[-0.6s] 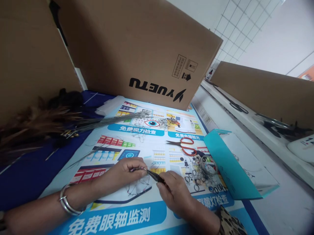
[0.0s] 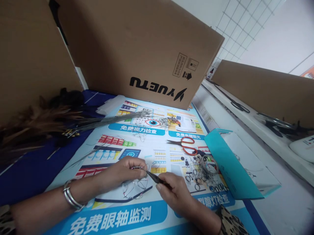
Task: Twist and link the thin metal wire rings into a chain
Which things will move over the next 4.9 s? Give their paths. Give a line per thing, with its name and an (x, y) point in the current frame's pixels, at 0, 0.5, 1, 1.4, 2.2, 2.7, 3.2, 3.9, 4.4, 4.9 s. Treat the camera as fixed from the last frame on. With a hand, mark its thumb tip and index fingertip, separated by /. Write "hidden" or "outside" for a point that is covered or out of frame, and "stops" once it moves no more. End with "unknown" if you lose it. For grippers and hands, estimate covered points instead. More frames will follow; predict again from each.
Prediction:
yellow-handled needle-nose pliers: (160, 181) (158, 184) (165, 177) (168, 175) (172, 179) (175, 177) (168, 172) (167, 172) stops
chain of thin wire rings: (135, 186) (129, 189) (142, 178) (143, 174) (143, 171) (141, 167) (141, 168) (141, 171) stops
left hand: (147, 172)/(143, 178) (143, 180)/(141, 182) (147, 167)/(149, 167) (148, 162)/(148, 166) (148, 162)/(149, 158) (146, 157)/(146, 155) (147, 158)/(147, 156) (146, 161)/(147, 159) stops
right hand: (159, 185)/(158, 186) (158, 188)/(155, 185) (165, 180)/(163, 182) (168, 178)/(167, 181) (175, 173)/(166, 180) (177, 182)/(174, 177) (171, 175)/(168, 173) (171, 176)/(166, 169) stops

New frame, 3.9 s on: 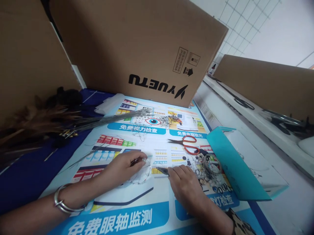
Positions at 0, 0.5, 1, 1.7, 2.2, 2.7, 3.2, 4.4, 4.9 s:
yellow-handled needle-nose pliers: (168, 172) (167, 173) (166, 174) (166, 178) (164, 184) (173, 182) (172, 186) (172, 178) (172, 180)
chain of thin wire rings: (140, 172) (140, 173) (142, 173) (143, 174) (146, 173) (148, 177) (148, 183) (146, 185) (148, 187)
left hand: (145, 162)/(148, 160) (144, 162)/(147, 161) (144, 163)/(148, 159) (147, 166)/(151, 164) (149, 175)/(145, 183) (150, 174)/(146, 184) (153, 177)/(147, 189) (151, 170)/(154, 174) (151, 172)/(153, 175)
right hand: (172, 176)/(167, 170) (171, 178)/(166, 172) (171, 179)/(166, 171) (173, 183)/(167, 175) (172, 191)/(165, 181) (174, 186)/(172, 178) (173, 191)/(170, 181) (174, 182)/(171, 174) (173, 184)/(170, 177)

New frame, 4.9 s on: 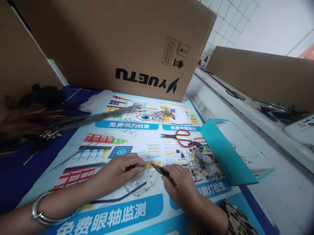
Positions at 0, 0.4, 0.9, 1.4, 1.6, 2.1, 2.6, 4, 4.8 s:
chain of thin wire rings: (140, 181) (140, 181) (138, 181) (139, 181) (142, 181) (142, 182) (139, 184) (138, 195) (112, 209)
left hand: (143, 167)/(145, 169) (143, 166)/(147, 167) (143, 165)/(150, 166) (141, 166)/(145, 169) (143, 168)/(146, 170) (143, 167)/(143, 172) (143, 171)/(142, 174) (141, 178)/(142, 181) (120, 189)/(117, 194)

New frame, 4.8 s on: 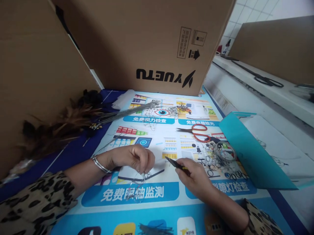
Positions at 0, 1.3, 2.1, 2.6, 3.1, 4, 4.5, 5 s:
yellow-handled needle-nose pliers: (178, 166) (182, 164) (181, 164) (173, 162) stops
chain of thin wire rings: (137, 185) (155, 171) (153, 172) (152, 173) (151, 172) (152, 172) stops
left hand: (142, 171)/(140, 174) (160, 160)/(158, 162) (158, 160)/(155, 162) (154, 162)/(155, 164) (152, 162)/(155, 163) (155, 164)/(156, 158) (155, 165)/(155, 159) (156, 164)/(159, 166)
right hand: (179, 170)/(175, 165) (182, 167)/(180, 166) (182, 167)/(179, 165) (173, 165)/(169, 161) stops

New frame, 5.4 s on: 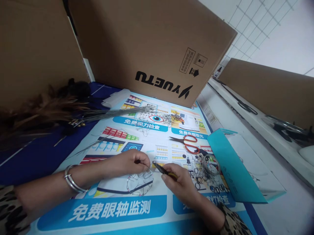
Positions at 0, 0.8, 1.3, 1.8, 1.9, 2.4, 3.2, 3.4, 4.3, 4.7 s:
yellow-handled needle-nose pliers: (165, 172) (163, 175) stops
left hand: (149, 169)/(148, 172) (146, 171)/(146, 174) (145, 172)/(145, 175) (143, 173)/(144, 177) (143, 173)/(144, 177) (148, 171)/(147, 174) (146, 170)/(146, 175) stops
right hand: (165, 175)/(161, 172) (165, 180)/(161, 173) stops

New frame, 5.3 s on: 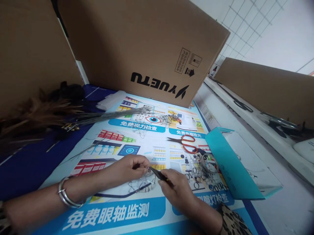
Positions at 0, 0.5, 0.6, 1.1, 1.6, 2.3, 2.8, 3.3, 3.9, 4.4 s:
yellow-handled needle-nose pliers: (162, 177) (162, 178) (162, 177) (161, 178) (160, 181) (158, 184) (159, 182) (160, 178) (163, 178) (162, 182)
chain of thin wire rings: (141, 185) (141, 185) (140, 185) (136, 187) (131, 189) (131, 190) (131, 189) (135, 187) (136, 185) (137, 184)
left hand: (148, 170)/(146, 173) (148, 169)/(145, 175) (148, 169)/(145, 175) (147, 174)/(143, 178) (146, 178)/(142, 183) (144, 179)/(140, 184) (146, 177)/(142, 181) (147, 173)/(142, 177) (149, 172)/(144, 176) (150, 169)/(145, 173)
right hand: (162, 182)/(160, 179) (162, 182)/(160, 180) (162, 183)/(160, 180) (161, 184)/(158, 177) (159, 187)/(155, 179) (158, 188)/(154, 178) (158, 187)/(155, 183) (159, 185)/(156, 175) (165, 174)/(160, 168) (164, 198)/(163, 178)

